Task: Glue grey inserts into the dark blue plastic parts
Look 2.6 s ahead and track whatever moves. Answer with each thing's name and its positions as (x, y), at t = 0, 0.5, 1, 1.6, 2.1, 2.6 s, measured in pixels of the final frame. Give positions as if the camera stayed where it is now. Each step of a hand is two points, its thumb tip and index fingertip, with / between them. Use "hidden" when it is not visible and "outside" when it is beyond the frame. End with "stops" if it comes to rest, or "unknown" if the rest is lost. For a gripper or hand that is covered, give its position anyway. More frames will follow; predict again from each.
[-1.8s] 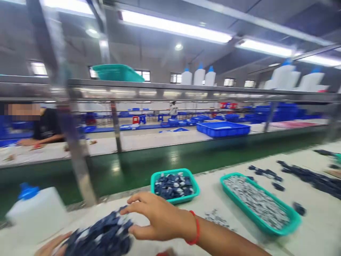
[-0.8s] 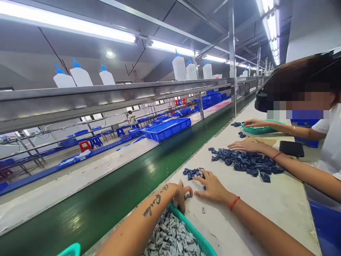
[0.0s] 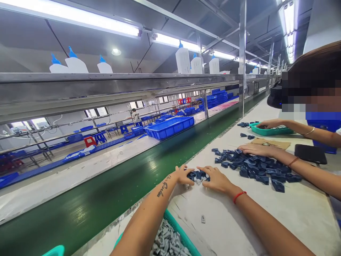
handful of dark blue plastic parts: (194, 176) (194, 181) (193, 181) (175, 170) outside hidden
handful of dark blue plastic parts: (205, 177) (202, 186) (204, 187) (217, 180) outside hidden
left hand: (192, 178)/(192, 172) (196, 186)/(197, 178) (197, 190)/(199, 183) (181, 168)/(180, 163) unknown
right hand: (201, 179)/(200, 171) (196, 188)/(198, 181) (198, 185)/(199, 181) (205, 177)/(206, 175) unknown

